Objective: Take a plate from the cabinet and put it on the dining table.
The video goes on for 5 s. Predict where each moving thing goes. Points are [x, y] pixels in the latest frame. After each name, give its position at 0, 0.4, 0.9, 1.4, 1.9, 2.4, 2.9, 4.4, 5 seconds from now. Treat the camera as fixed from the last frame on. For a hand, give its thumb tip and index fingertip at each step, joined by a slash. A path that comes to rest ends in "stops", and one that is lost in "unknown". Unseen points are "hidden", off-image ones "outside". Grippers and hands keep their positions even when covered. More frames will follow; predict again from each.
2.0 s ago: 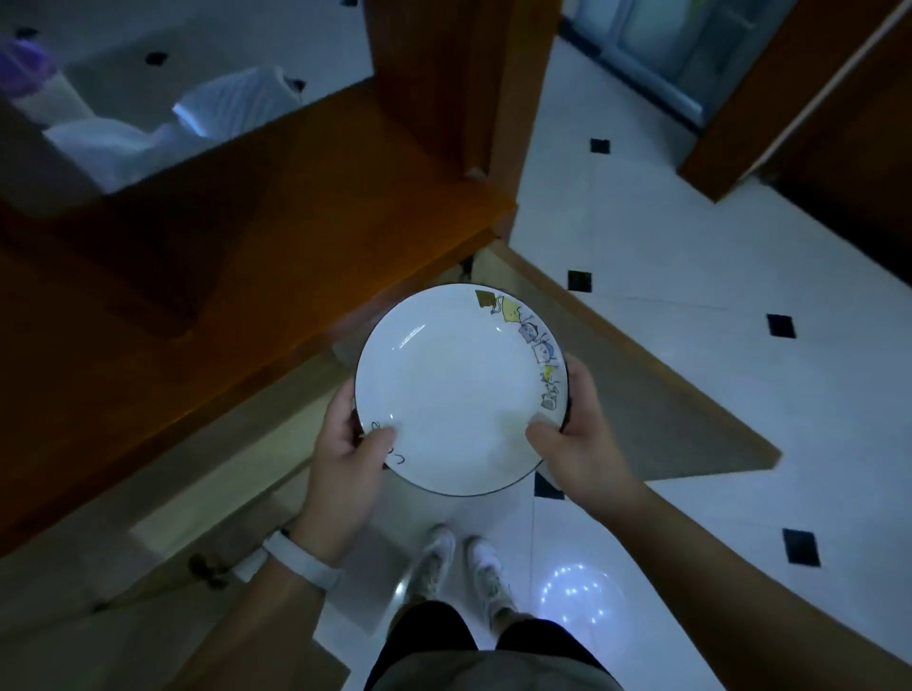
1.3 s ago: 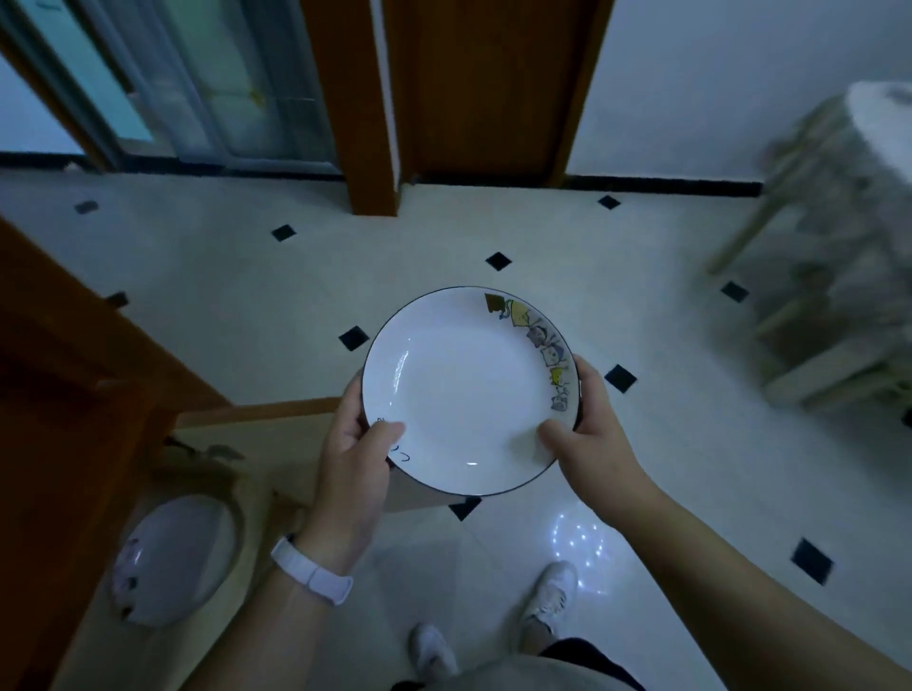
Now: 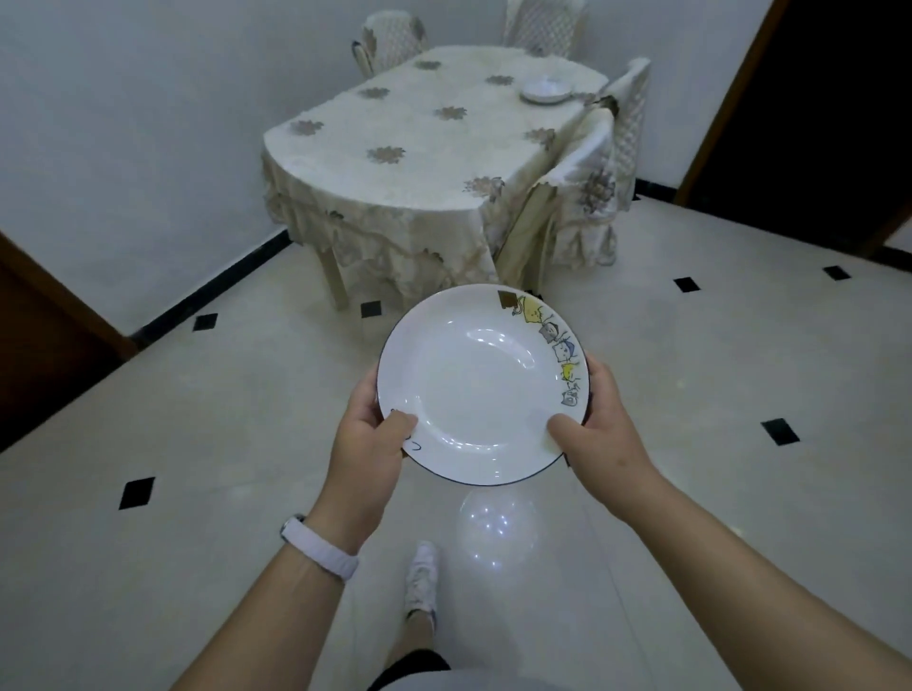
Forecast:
white plate with cartoon rim: [483, 383] [483, 267] [542, 225] [642, 163] [679, 140] [657, 93] [573, 83] [477, 149] [476, 161]
left hand: [407, 422]/[405, 356] [409, 274]/[420, 219] [480, 222]/[493, 171] [605, 151]/[617, 107] [646, 125]/[654, 90] [628, 81]/[628, 59] [556, 75]/[551, 51] [484, 132]/[467, 120] [481, 147]/[463, 140]
right hand: [554, 426]/[553, 353] [523, 295]/[533, 228] [574, 242]/[595, 185] [689, 164]/[707, 120] [729, 133]/[744, 96] [691, 91]/[702, 44] [612, 68]/[604, 35] [504, 123]/[487, 116] [502, 132]/[486, 127]

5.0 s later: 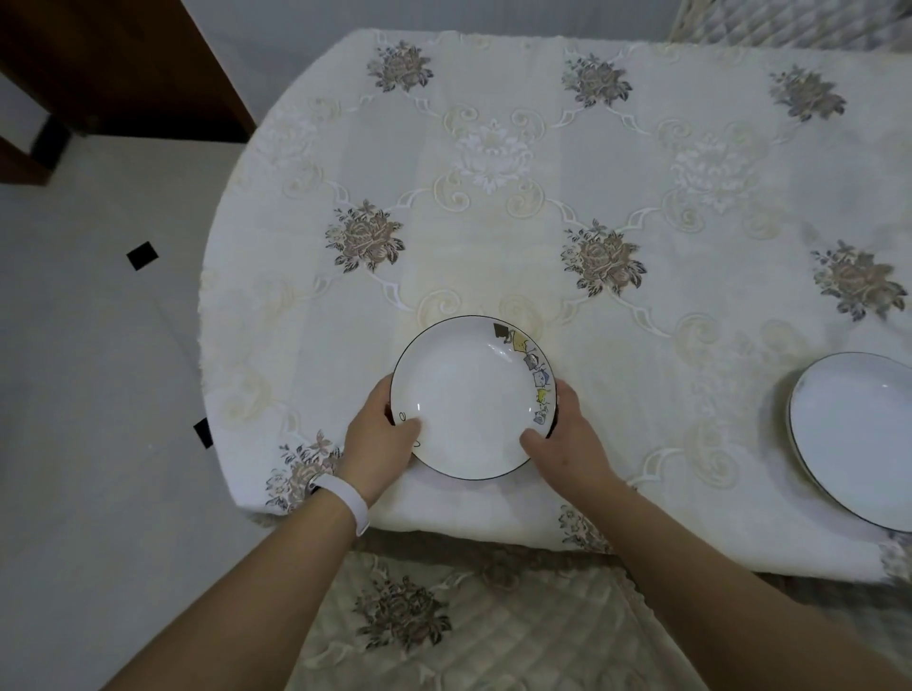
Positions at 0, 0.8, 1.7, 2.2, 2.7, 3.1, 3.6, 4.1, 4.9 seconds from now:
white plate with cartoon rim: [473, 396] [467, 375] [467, 375] [467, 375] hidden hidden hidden hidden hidden
left hand: [412, 424]/[414, 375] [395, 515]/[380, 446] outside outside outside outside outside unknown
right hand: [528, 434]/[546, 380] [576, 463]/[575, 410] outside outside outside outside outside unknown

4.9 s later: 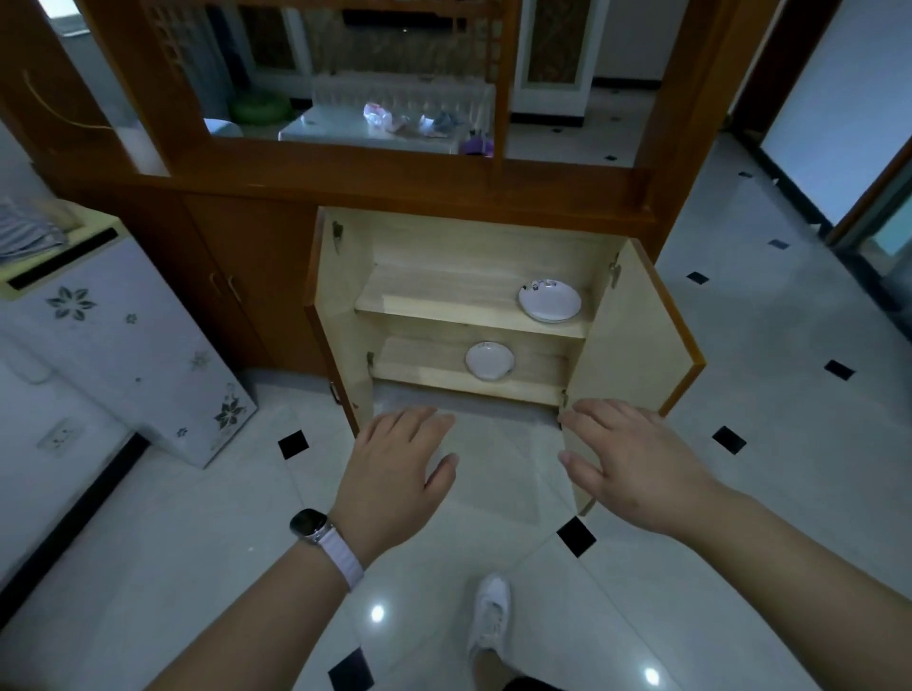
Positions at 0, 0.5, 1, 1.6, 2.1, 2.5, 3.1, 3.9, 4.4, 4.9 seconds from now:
white plate with cartoon rim: [549, 299] [549, 299] [549, 299] [549, 299] [549, 299] [549, 299] [549, 301] [548, 303] [540, 304] [530, 283]
left hand: [450, 455]/[444, 425] [471, 315]/[468, 301] [494, 281]/[492, 272] [493, 255]/[499, 250] [501, 259]/[508, 258] [512, 288]/[515, 285] [524, 295]/[523, 299] [523, 295]/[533, 288] [509, 296]/[513, 289] [493, 271]/[503, 258]
right hand: [565, 452]/[563, 422] [537, 310]/[535, 307] [553, 282]/[551, 282] [547, 245]/[556, 252] [557, 256]/[567, 260] [559, 285]/[568, 288] [566, 316]/[575, 326] [565, 317]/[570, 314] [560, 317]/[568, 310] [548, 306]/[562, 292]

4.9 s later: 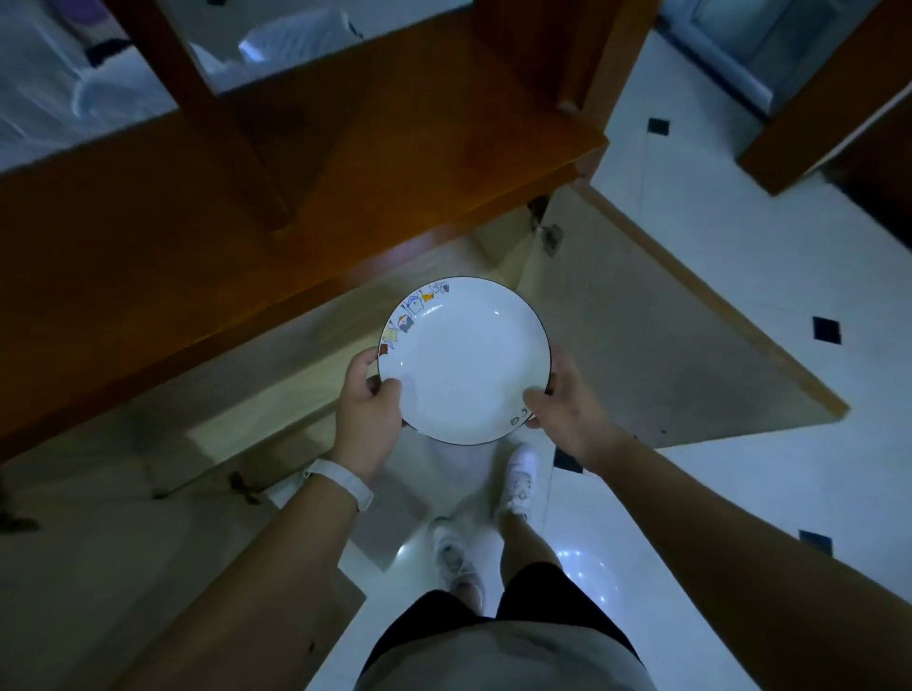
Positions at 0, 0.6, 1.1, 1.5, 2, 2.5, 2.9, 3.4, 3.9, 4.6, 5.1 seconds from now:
white plate with cartoon rim: [465, 360] [738, 466] outside hidden hidden hidden hidden hidden hidden hidden hidden
left hand: [394, 383]/[395, 351] [599, 431]/[621, 390] outside unknown
right hand: [532, 398]/[527, 348] [813, 539]/[844, 467] outside unknown

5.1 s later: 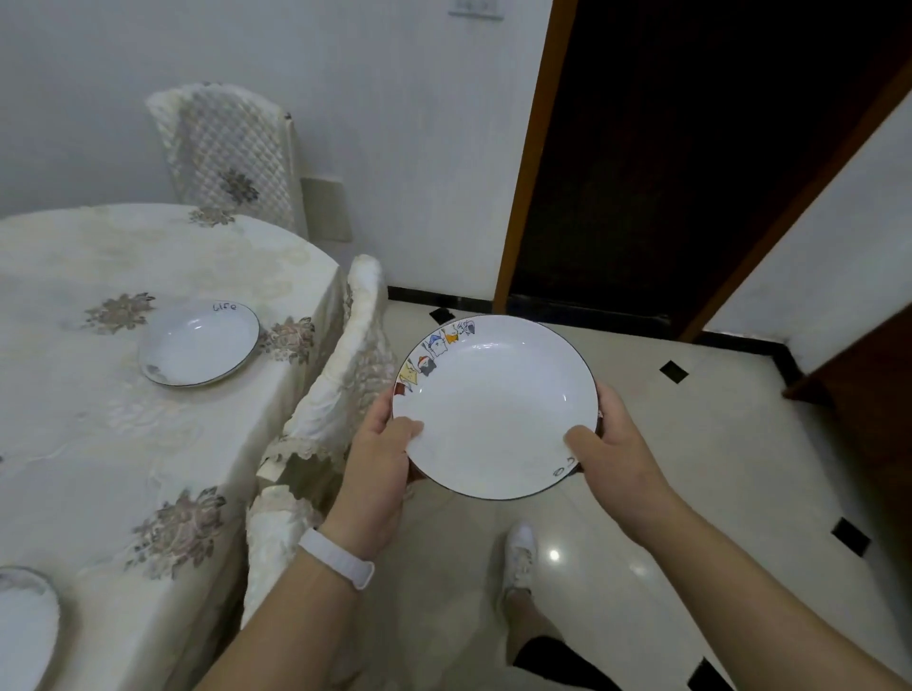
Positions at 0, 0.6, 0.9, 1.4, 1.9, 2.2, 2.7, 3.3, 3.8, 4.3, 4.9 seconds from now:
white plate with cartoon rim: [496, 407] [531, 247] [509, 212] [399, 152] [299, 165] [247, 194] [214, 173] [191, 206] [164, 236] [168, 247] [156, 250]
left hand: [416, 427]/[421, 378] [488, 253]/[488, 219] [469, 217]/[473, 182] [365, 157]/[363, 122] [274, 172]/[257, 148] [236, 192]/[208, 175] [221, 167]/[188, 155] [199, 201]/[170, 191] [168, 234]/[136, 222] [166, 244]/[141, 246] [167, 206]/[143, 215]
right hand: [573, 434]/[566, 377] [589, 251]/[581, 213] [558, 215]/[552, 178] [439, 149]/[426, 126] [337, 147]/[313, 126] [278, 162]/[250, 154] [238, 133]/[205, 126] [210, 163]/[182, 165] [185, 197]/[153, 201] [184, 209]/[158, 213] [168, 170]/[154, 174]

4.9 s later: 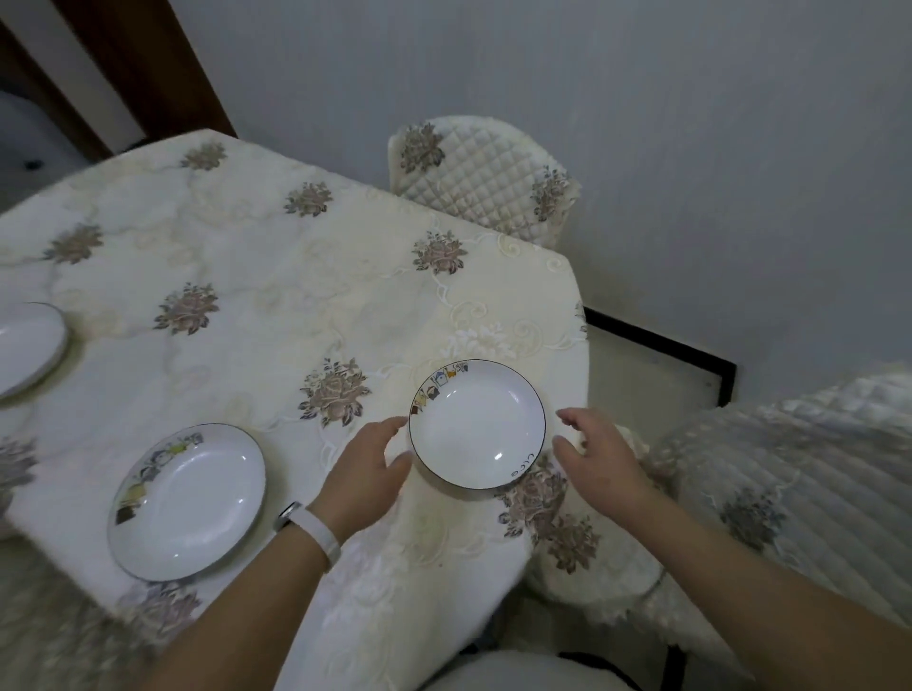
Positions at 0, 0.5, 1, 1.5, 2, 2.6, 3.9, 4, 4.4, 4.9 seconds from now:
left hand: [408, 450]/[405, 416] [383, 629]/[363, 570] outside unknown
right hand: [555, 439]/[555, 415] [541, 598]/[517, 518] outside unknown

